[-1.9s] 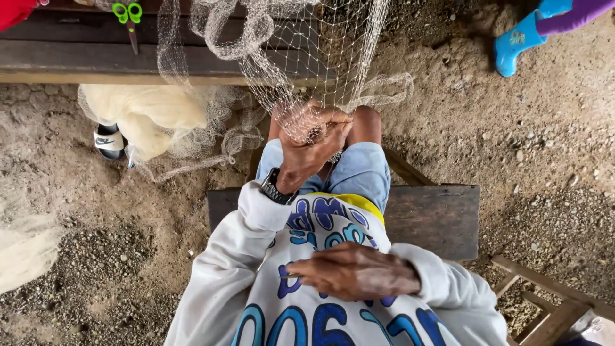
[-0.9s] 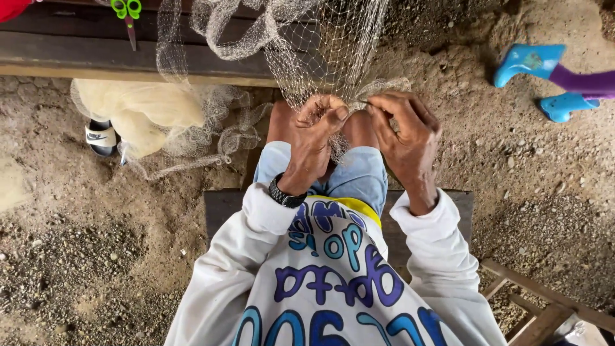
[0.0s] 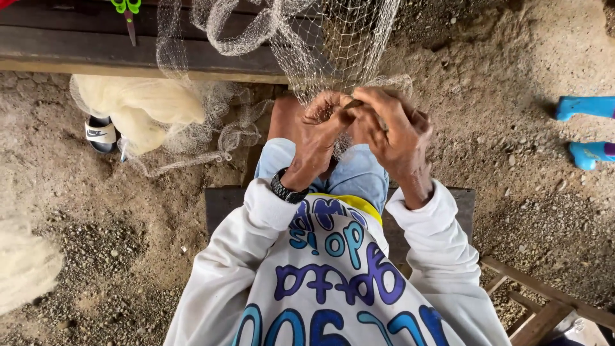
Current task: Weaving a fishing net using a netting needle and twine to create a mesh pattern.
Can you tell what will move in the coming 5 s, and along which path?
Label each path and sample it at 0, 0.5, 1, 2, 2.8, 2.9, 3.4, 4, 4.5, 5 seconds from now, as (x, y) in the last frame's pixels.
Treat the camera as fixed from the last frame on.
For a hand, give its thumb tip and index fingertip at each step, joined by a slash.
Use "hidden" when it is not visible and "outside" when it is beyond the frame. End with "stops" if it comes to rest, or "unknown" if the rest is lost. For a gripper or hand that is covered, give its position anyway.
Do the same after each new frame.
white mesh fishing net: (325, 53) (323, 54) (318, 50) (330, 62) (340, 70) (341, 70) (340, 69) (333, 69) (326, 70) (329, 60)
slim netting needle with twine: (365, 108) (423, 92) (375, 128) (378, 241) (358, 237) (358, 237) (373, 235) (415, 220) (442, 170) (519, 32)
left hand: (364, 113)/(360, 102) (343, 122)/(345, 115) (340, 117)/(342, 108) (350, 122)/(346, 110) (368, 126)/(357, 116) (370, 127)/(358, 116) (366, 126)/(362, 117) (344, 120)/(336, 110) (332, 124)/(350, 138) (303, 122)/(356, 109)
right hand: (362, 105)/(361, 92) (395, 111)/(390, 107) (364, 157)/(358, 150) (363, 219)/(353, 219) (335, 216)/(329, 216) (334, 215)/(329, 215) (355, 216)/(347, 216) (415, 230)/(410, 212) (314, 270)/(300, 258) (514, 71)/(488, 57)

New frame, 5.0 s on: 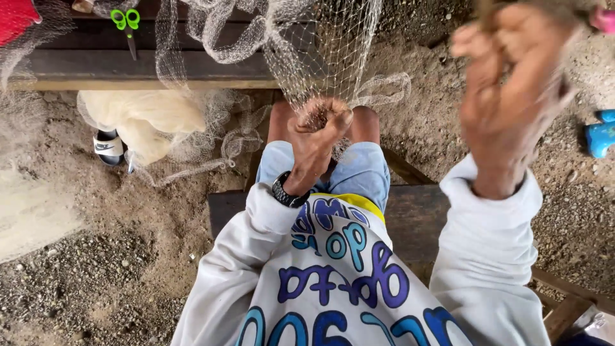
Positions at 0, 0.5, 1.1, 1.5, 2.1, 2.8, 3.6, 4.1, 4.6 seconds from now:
white mesh fishing net: (317, 60) (325, 60) (321, 56) (318, 60) (318, 65) (329, 72) (322, 65) stops
slim netting needle with twine: (485, 14) (374, 106) (366, 189) (373, 252) (397, 131) (364, 153) (347, 209) (334, 254) (376, 118)
left hand: (296, 122)/(347, 106) (356, 108)/(373, 127) (315, 107)/(327, 105) (325, 85)/(348, 73) (336, 109)/(344, 97) (354, 115)/(360, 111) (316, 116)/(340, 115) (318, 111)/(342, 102) (336, 113)/(351, 105)
right hand: (482, 52)/(460, 41) (385, 106)/(385, 102) (367, 213)/(376, 205) (362, 223)/(348, 219) (401, 135)/(402, 127) (365, 135)/(366, 131) unknown

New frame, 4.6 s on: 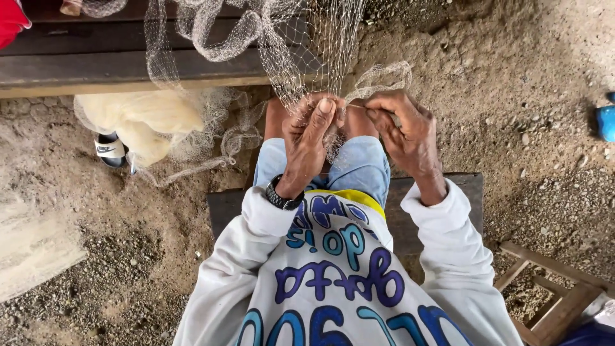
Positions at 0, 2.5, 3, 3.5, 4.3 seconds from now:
white mesh fishing net: (307, 56) (275, 53) (297, 51) (297, 54) (305, 56)
slim netting needle with twine: (370, 109) hidden (427, 262) (289, 255) (353, 112)
left hand: (326, 105)/(342, 95) (297, 98)/(304, 90) (327, 105)/(325, 105) (323, 109)/(332, 121) (318, 113)/(327, 110)

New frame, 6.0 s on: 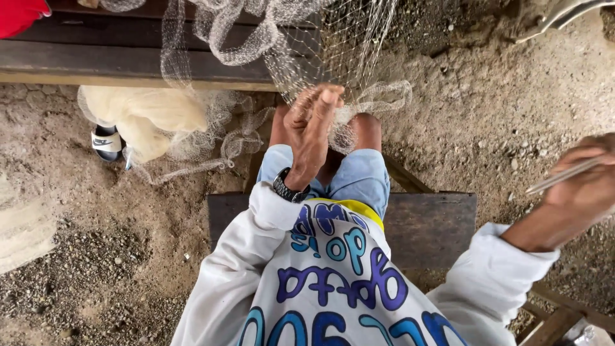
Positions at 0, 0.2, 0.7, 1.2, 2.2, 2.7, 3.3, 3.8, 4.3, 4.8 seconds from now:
white mesh fishing net: (315, 53) (306, 51) (303, 59) (301, 59) (306, 61) (310, 61) (311, 66) (320, 71) stops
slim netting needle with twine: (569, 173) (510, 171) (464, 101) (441, 39) (361, 79) (377, 177) (508, 228) (433, 228) (432, 227) (402, 211)
left hand: (323, 113)/(335, 92) (318, 94)/(329, 90) (318, 110)/(329, 108) (315, 115)/(325, 112) (313, 111)/(327, 107) (323, 119)/(335, 118) (320, 120)/(331, 118) (329, 125)/(337, 115) (328, 125)/(335, 116) (337, 122)/(329, 104)
right hand: outside (551, 147)/(551, 141) (463, 101)/(464, 98) (381, 64)/(378, 63) (353, 140)/(350, 141) (425, 198)/(425, 209) (561, 212)/(570, 204) (433, 208)/(424, 197) (428, 205)/(419, 196) (402, 214)/(395, 200)

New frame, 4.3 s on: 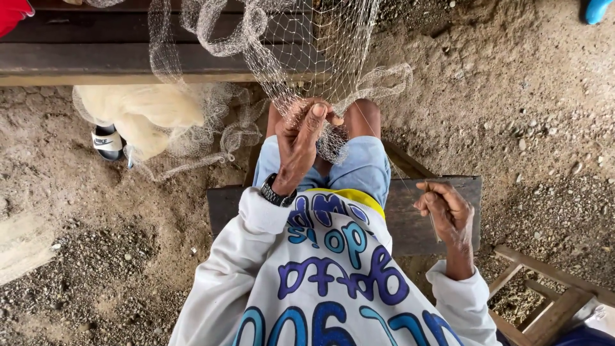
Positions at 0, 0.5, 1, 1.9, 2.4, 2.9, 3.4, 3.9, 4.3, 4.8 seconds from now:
white mesh fishing net: (307, 58) (307, 60) (300, 63) (286, 55) (290, 47) (292, 46) (299, 45) (304, 49) (298, 50) (313, 52)
slim netting needle with twine: (432, 216) (401, 201) (342, 217) (255, 267) (353, 90) (348, 94) (335, 96) (412, 81) (365, 136) (328, 233)
left hand: (319, 115)/(327, 105) (328, 111)/(322, 92) (348, 122)/(302, 93) (292, 110)/(330, 91) (332, 105)/(328, 99) (328, 105)/(326, 98) (340, 104)/(336, 92) (327, 102)/(332, 108) (331, 92)/(327, 87) (328, 98)/(326, 95)
right hand: (428, 194)/(419, 184) (401, 204)/(394, 189) (351, 229)/(340, 217) (270, 273)/(243, 260) (357, 88)/(362, 82) (349, 95)/(349, 86) (341, 97)/(338, 87) (367, 116)/(367, 114) (355, 176)/(344, 174) (334, 237)/(324, 234)

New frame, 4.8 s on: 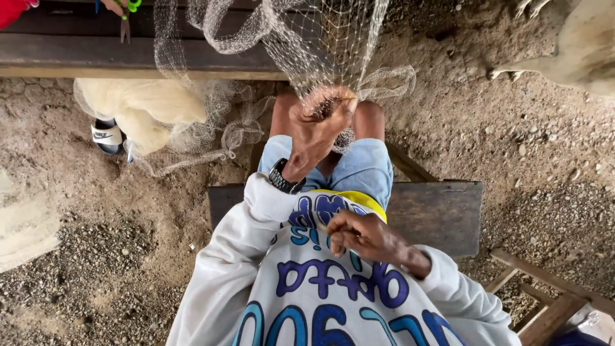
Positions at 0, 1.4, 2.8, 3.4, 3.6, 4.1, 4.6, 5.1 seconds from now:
white mesh fishing net: (320, 50) (321, 59) (306, 58) (319, 42) (319, 43) (319, 35) (318, 44) (284, 38)
slim netting needle with twine: (332, 234) (359, 225) hidden (373, 92) (366, 97) (352, 191) (374, 247) (459, 114)
left hand: (334, 97)/(332, 95) (336, 122)/(329, 120) (333, 111)/(318, 115) (353, 103)/(351, 101) (352, 103)/(348, 96) (350, 96)/(336, 91) (307, 86)/(300, 73) (304, 82)/(316, 76)
right hand: (337, 238)/(327, 235) (339, 208)/(334, 206) (282, 237)/(259, 246) (386, 92)/(387, 88) (378, 91)/(375, 86) (365, 202)/(357, 202) (361, 221)/(342, 223) (454, 106)/(448, 100)

